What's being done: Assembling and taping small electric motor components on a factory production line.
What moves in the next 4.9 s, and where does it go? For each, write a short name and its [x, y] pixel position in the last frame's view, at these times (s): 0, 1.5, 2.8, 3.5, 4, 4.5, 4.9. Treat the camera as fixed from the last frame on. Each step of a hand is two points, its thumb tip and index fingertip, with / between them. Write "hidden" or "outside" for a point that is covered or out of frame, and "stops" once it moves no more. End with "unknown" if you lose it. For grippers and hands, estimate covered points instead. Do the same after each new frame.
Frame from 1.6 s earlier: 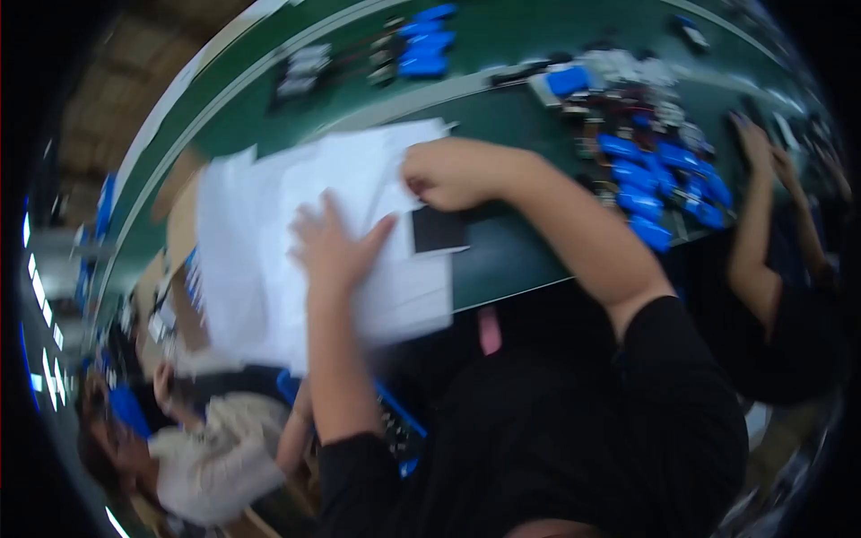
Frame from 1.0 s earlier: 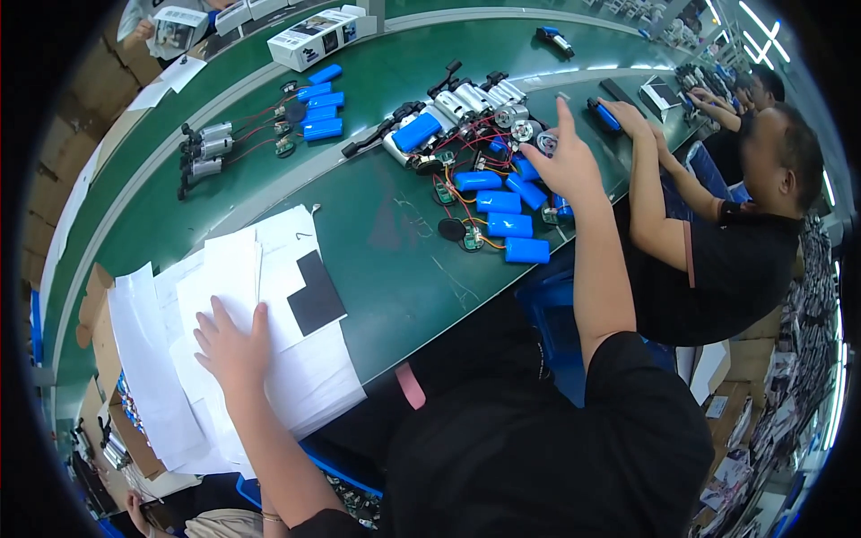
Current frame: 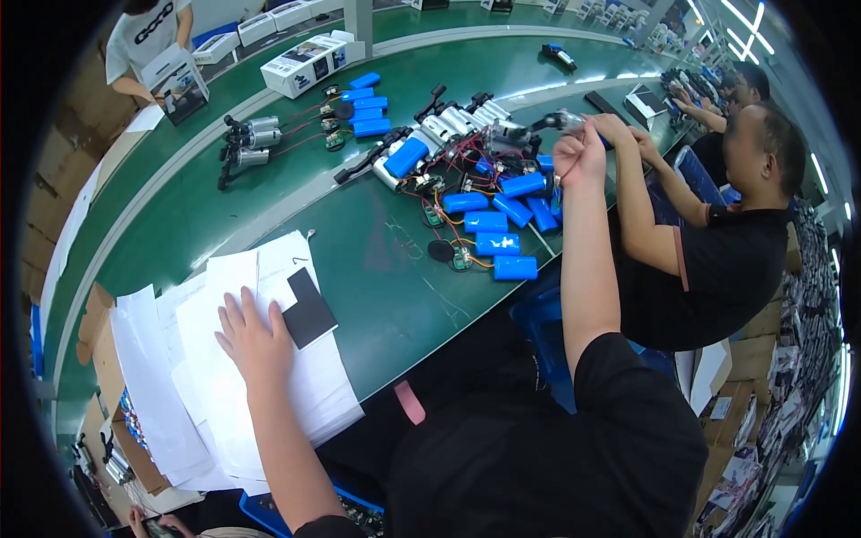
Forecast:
silver motor with black pump head: [565, 124] [315, 164] [252, 255] [246, 256] [259, 244] [255, 242] [270, 244]
small black foam pad: hidden hidden [304, 235] [304, 244] [319, 233] [326, 216] [323, 210]
left hand: [270, 308]/[242, 291] [302, 174]/[313, 165] [225, 242]/[243, 235] [221, 244]/[234, 248] [227, 235]/[247, 235] [227, 234]/[248, 239] [242, 231]/[262, 228]
right hand: [595, 115]/[573, 110] [330, 159]/[355, 104] [314, 235]/[308, 218] [318, 258]/[305, 235] [333, 246]/[316, 220] [339, 232]/[328, 204] [332, 222]/[320, 201]

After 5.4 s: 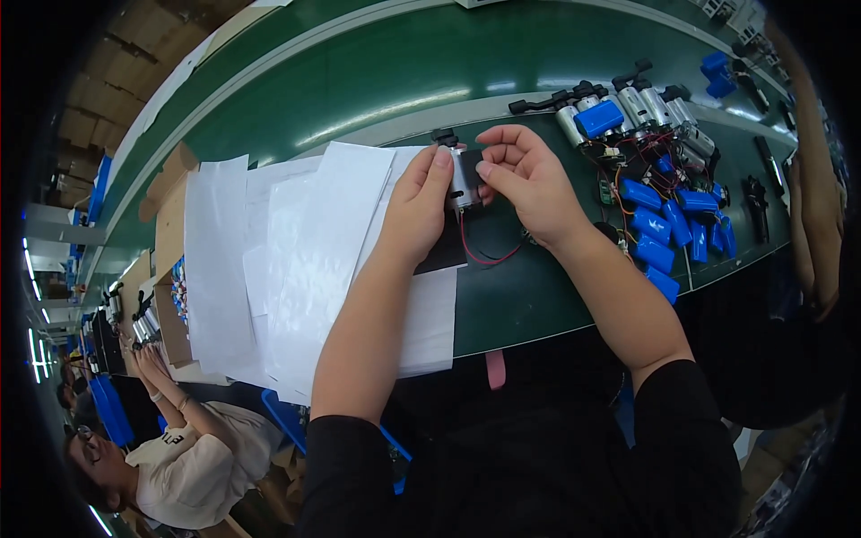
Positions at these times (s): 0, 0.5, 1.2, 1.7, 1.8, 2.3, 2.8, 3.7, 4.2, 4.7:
silver motor with black pump head: [461, 175] [458, 174] [438, 155] [459, 121] [474, 118] [413, 148] [463, 125] [476, 151] [367, 153] [434, 166]
small round green circuit board: [530, 235] [530, 235] [530, 235] [530, 235] [530, 235] [530, 235] [530, 235] [505, 231] [494, 229] [530, 255]
left hand: [443, 149]/[467, 150] [437, 148]/[464, 150] [457, 135]/[460, 132] [485, 134]/[458, 109] [494, 128]/[466, 101] [458, 141]/[436, 127] [480, 114]/[478, 112] [484, 144]/[480, 134] [341, 131]/[361, 132] [423, 134]/[434, 153]
right hand: [481, 166]/[479, 140] [478, 169]/[476, 143] [477, 172]/[464, 145] [359, 493]/[326, 476] [358, 534]/[333, 530] [336, 493]/[344, 496] [422, 165]/[431, 160] [500, 159]/[498, 154] [508, 235]/[521, 221] [544, 246]/[544, 212]

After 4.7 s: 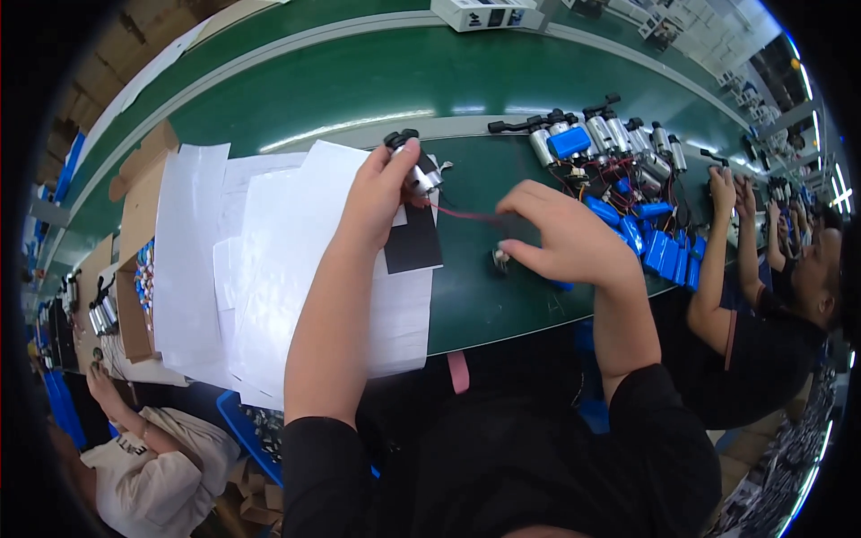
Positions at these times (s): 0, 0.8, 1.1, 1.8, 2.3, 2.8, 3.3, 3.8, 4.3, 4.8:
silver motor with black pump head: [420, 171] [477, 193] [459, 188] stops
blue battery pack: [564, 282] [563, 285] [570, 269] [518, 261] stops
small round green circuit board: [502, 258] [502, 258] [499, 269] [486, 280] stops
black plastic housing: hidden hidden hidden hidden hidden hidden outside outside [730, 275] [382, 146]
left hand: [412, 141]/[417, 161] [492, 200]/[468, 180] [440, 168]/[425, 168] [447, 187]/[418, 187] [425, 150]/[402, 141] [400, 126]/[395, 118] [368, 133]/[367, 138] [404, 156]/[406, 177] [425, 145]/[451, 170] [389, 130]/[407, 139]
right hand: [515, 250]/[515, 220] [547, 298]/[553, 258] [546, 266]/[545, 232] [568, 302]/[580, 282] outside [519, 526]/[528, 525] outside outside [750, 267]/[743, 233] [461, 142]/[492, 157]

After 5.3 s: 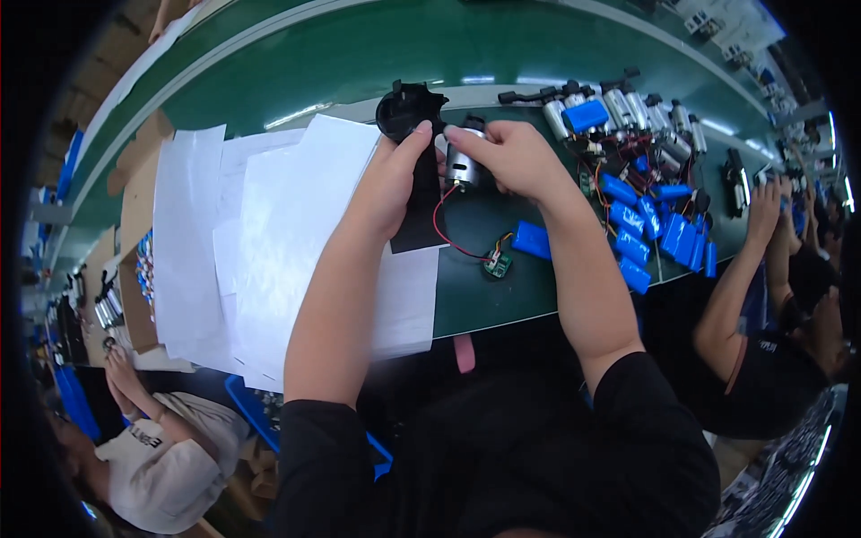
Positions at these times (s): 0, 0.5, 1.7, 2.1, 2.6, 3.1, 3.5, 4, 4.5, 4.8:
silver motor with black pump head: [464, 159] [439, 161] [437, 161] [445, 160] [446, 157] [435, 158] [434, 161] [437, 164] [427, 159] [430, 161]
black plastic housing: [413, 128] [420, 126] [427, 130] [427, 125] [421, 123] [423, 124] [423, 127] [429, 123] [424, 106] [426, 104]
left hand: [425, 126]/[435, 130] [411, 126]/[443, 135] [403, 124]/[436, 126] [406, 123]/[436, 127] [396, 121]/[430, 121] [400, 122]/[438, 124] [398, 125]/[434, 128] [398, 120]/[436, 125] [400, 125]/[439, 136] [407, 125]/[445, 137]
right hand: [451, 137]/[488, 169] [429, 150]/[456, 164] [424, 159]/[463, 174] [419, 167]/[463, 178] [442, 152]/[464, 151] [421, 166]/[452, 176] [417, 164]/[452, 177] [447, 118]/[447, 153] [402, 185]/[433, 197] [411, 183]/[437, 192]

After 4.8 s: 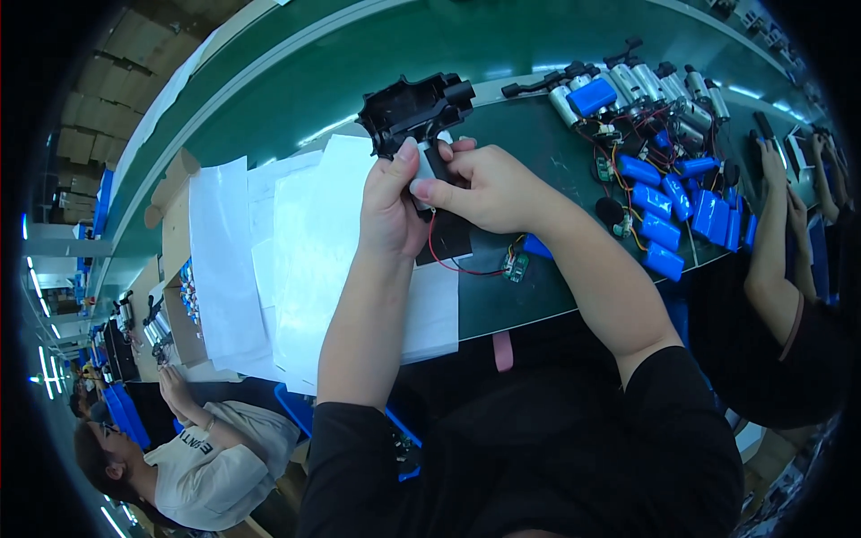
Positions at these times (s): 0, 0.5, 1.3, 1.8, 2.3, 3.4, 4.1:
silver motor with black pump head: [428, 171] [460, 186] [486, 199] stops
blue battery pack: [537, 246] [537, 246] [481, 111] [470, 135] stops
small round green circuit board: [515, 265] [515, 265] [468, 139] [428, 153] [416, 149] [438, 159] [436, 142]
black plastic housing: [414, 116] [445, 133] [471, 160] stops
left hand: [402, 139]/[443, 144] [440, 135]/[429, 122] [451, 169]/[433, 113] [455, 157]/[441, 128] [431, 150]/[418, 143] [429, 151]/[425, 136] [430, 122]/[426, 111]
right hand: [416, 193]/[449, 198] [495, 209]/[511, 183] [478, 104]/[473, 103] [475, 127]/[466, 121] [483, 137]/[466, 112] [467, 153]/[458, 131] [446, 157]/[439, 114]

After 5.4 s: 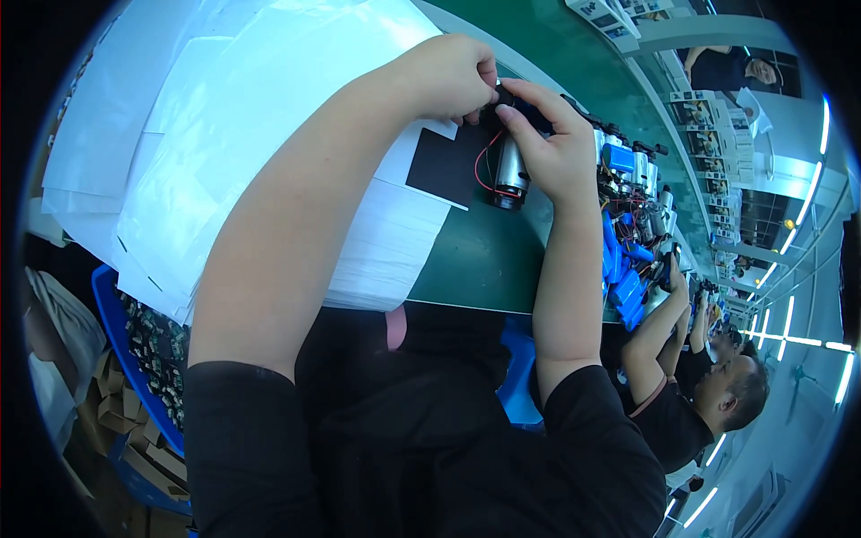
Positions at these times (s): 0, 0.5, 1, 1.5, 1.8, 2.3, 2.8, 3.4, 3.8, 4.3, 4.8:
silver motor with black pump head: [511, 169] [511, 169] [511, 169] [511, 169] [511, 169] [516, 171] [528, 191] stops
blue battery pack: hidden hidden hidden hidden hidden [518, 108] [522, 141] stops
black plastic housing: [499, 126] [499, 126] [499, 126] [499, 126] [499, 126] [503, 125] [520, 151] [528, 154] stops
left hand: [488, 94]/[485, 90] [476, 84]/[482, 76] [482, 84]/[485, 81] [491, 88]/[491, 85] [495, 88]/[490, 84] [488, 111]/[474, 96] [482, 164]/[477, 149] [474, 235]/[497, 187] [481, 239]/[511, 191] stops
right hand: [503, 114]/[507, 85] [503, 111]/[507, 89] [500, 113]/[503, 93] [505, 108]/[507, 88] [509, 110]/[503, 92] [535, 94]/[520, 79] [501, 239]/[523, 231] [521, 207]/[528, 207] [533, 160]/[532, 163] [539, 192]/[541, 174] [527, 205]/[543, 195]

